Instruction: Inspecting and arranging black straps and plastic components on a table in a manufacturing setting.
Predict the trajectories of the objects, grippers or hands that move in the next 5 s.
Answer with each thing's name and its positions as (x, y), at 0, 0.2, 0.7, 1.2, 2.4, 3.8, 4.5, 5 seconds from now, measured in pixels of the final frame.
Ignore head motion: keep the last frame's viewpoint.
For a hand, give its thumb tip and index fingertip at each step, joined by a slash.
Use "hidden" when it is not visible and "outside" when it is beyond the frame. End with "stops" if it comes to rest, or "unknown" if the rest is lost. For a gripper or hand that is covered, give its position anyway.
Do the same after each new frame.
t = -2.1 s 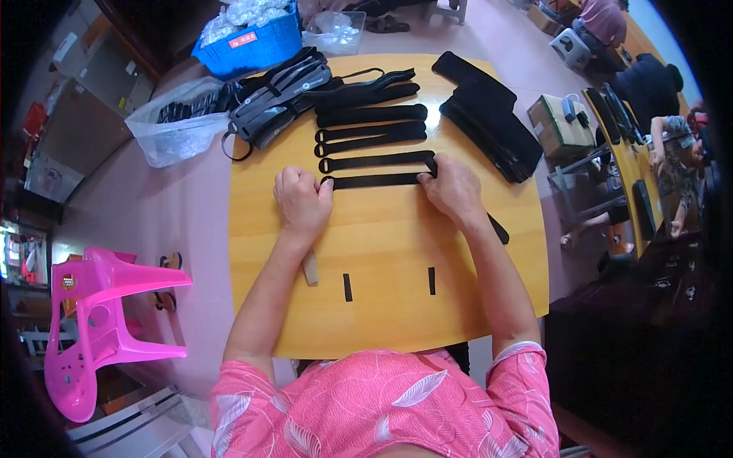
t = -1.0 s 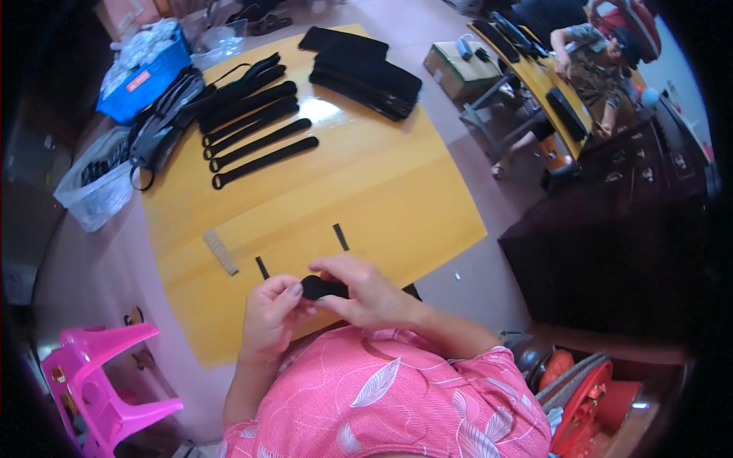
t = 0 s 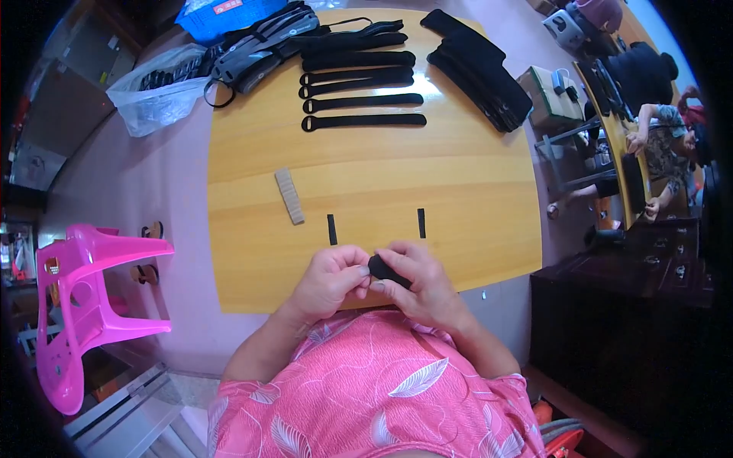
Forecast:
black strap with ring end: hidden hidden hidden hidden hidden hidden (392, 245) (410, 220)
bundle of black straps: (401, 278) (403, 275) (424, 303) (423, 306) (427, 320) (418, 312) (398, 254) (538, 197)
left hand: (367, 268)/(374, 271) (375, 269)/(382, 275) (395, 280)/(393, 280) (392, 279)/(392, 279) (394, 302)/(395, 297) (385, 280)/(382, 284) (357, 232)/(365, 232) (351, 236)/(343, 199)
right hand: (380, 280)/(382, 253) (388, 283)/(392, 254) (404, 280)/(392, 269) (405, 281)/(394, 266) (406, 295)/(395, 280) (390, 277)/(386, 265) (396, 274)/(402, 203) (575, 169)/(566, 174)

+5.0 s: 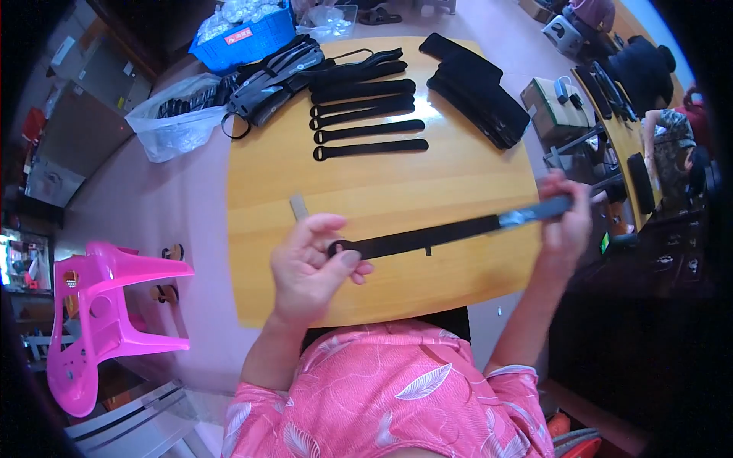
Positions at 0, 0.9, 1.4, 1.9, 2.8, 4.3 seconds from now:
black strap with ring end: (415, 239) (379, 179) (370, 166) stops
bundle of black straps: (538, 211) (461, 186) (457, 174) (496, 185) (491, 184) (430, 281)
left hand: (358, 255)/(350, 222) (331, 181)/(329, 179) (324, 174)/(313, 159) (300, 171)/(309, 159) (296, 154)/(301, 154) (390, 266)/(400, 266)
right hand: (573, 180)/(564, 186) (433, 177)/(434, 176) (418, 159)/(430, 154) (471, 158)/(482, 160) (469, 166)/(478, 165) (419, 284)/(411, 261)

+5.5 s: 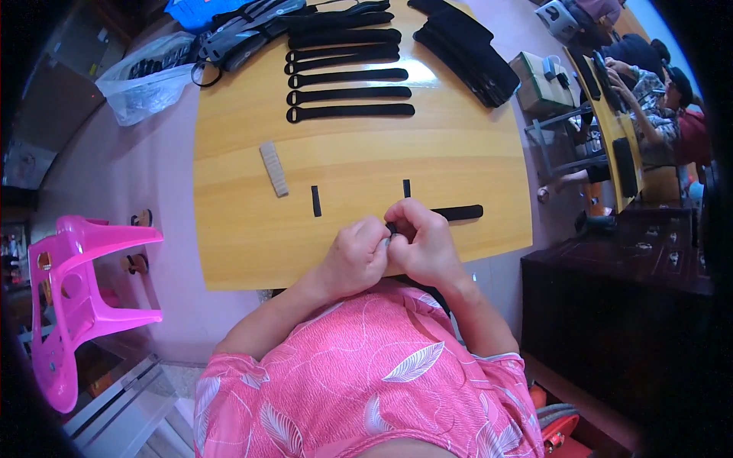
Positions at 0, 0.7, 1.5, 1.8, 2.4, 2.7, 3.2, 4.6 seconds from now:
black strap with ring end: hidden hidden hidden (408, 263) (392, 223) (392, 216) (400, 243) (414, 217)
bundle of black straps: (421, 223) (430, 243) (418, 269) (425, 275) (408, 221) (407, 221) (402, 216) (450, 214)
left hand: (386, 244)/(384, 241) (393, 250)/(384, 251) (395, 258)/(386, 260) (381, 230)/(381, 234) (366, 209)/(381, 221) (379, 206)/(393, 228) (387, 219)/(394, 234) (380, 238)/(370, 236)
right hand: (398, 236)/(393, 219) (406, 247)/(407, 232) (405, 250)/(408, 236) (412, 243)/(418, 225) (395, 213)/(388, 207) (395, 214)/(390, 206) (411, 180)/(395, 182) (429, 228)/(423, 206)

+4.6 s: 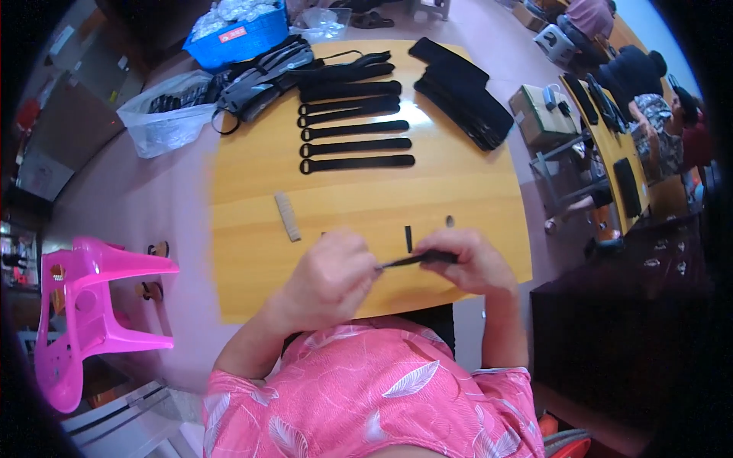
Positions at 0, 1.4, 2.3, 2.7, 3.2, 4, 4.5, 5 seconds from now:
black strap with ring end: (408, 261) (355, 180) stops
bundle of black straps: (443, 256) (446, 203) (404, 291) (399, 282) (394, 284) (407, 313) stops
left hand: (378, 280)/(369, 278) (303, 191)/(296, 188) (359, 282)/(364, 277) (358, 276)/(370, 273) (362, 275)/(372, 275) (375, 281)/(377, 286) stops
right hand: (424, 270)/(418, 250) (407, 179)/(418, 169) (374, 295)/(367, 265) (383, 286)/(380, 268) (379, 288)/(375, 270) (382, 282)/(385, 279) (383, 281)/(380, 284) (380, 284)/(380, 287)

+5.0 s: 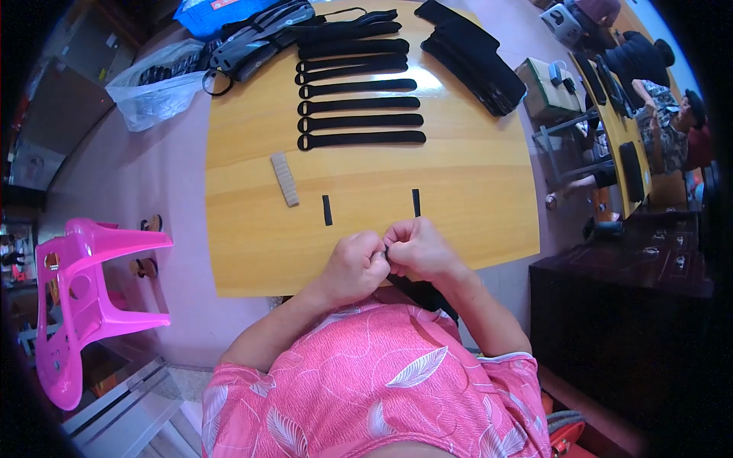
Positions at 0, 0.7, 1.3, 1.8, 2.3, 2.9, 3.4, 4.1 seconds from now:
black strap with ring end: hidden hidden (413, 276) (411, 297) (402, 269) (429, 263) (358, 256) (369, 163)
bundle of black straps: (415, 289) (412, 289) (425, 286) (423, 302) (413, 268) (545, 215) (578, 244) (466, 192)
left hand: (382, 255)/(379, 257) (387, 267)/(384, 265) (378, 246)/(387, 248) (389, 272)/(398, 275) (395, 266)/(402, 266) (354, 290)/(366, 291) (308, 255)/(319, 251) (309, 176)/(305, 179)
right hand: (386, 252)/(387, 256) (395, 260)/(395, 258) (410, 246)/(409, 246) (414, 263)/(415, 260) (384, 278)/(387, 249) (587, 201)/(577, 194) (625, 225)/(622, 217) (421, 171)/(423, 164)

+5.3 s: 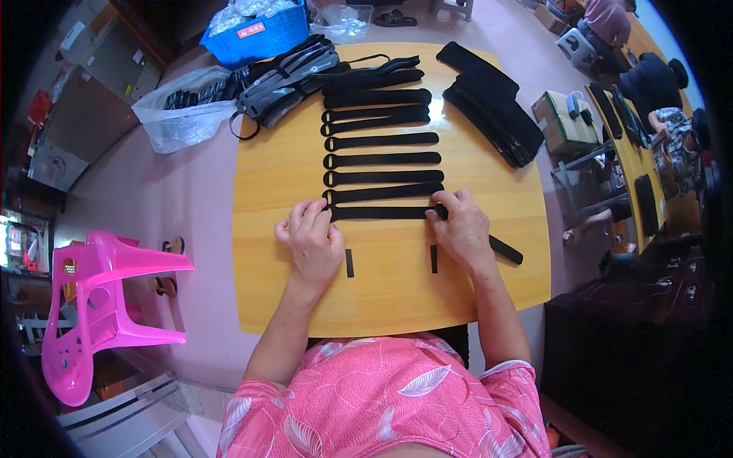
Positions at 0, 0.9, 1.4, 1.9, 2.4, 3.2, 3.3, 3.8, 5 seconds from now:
bundle of black straps: (479, 236) (429, 308) (425, 311) (425, 314) (423, 314) (432, 340) (432, 339) (430, 337) (423, 340)
left hand: (327, 229)/(330, 216) (399, 300)/(407, 294) (388, 300)/(396, 299) (390, 303)/(401, 303) (390, 301)/(399, 303) (405, 317)/(406, 315) (405, 318)/(405, 315) (401, 315)/(400, 311) (395, 300)/(407, 307)
right hand: (435, 214)/(438, 202) (415, 313)/(413, 286) (416, 310)/(417, 285) (414, 316)/(410, 294) (413, 317)/(410, 296) (415, 316)/(414, 319) (416, 317)/(412, 318) (415, 314)/(415, 316) (420, 296)/(419, 302)

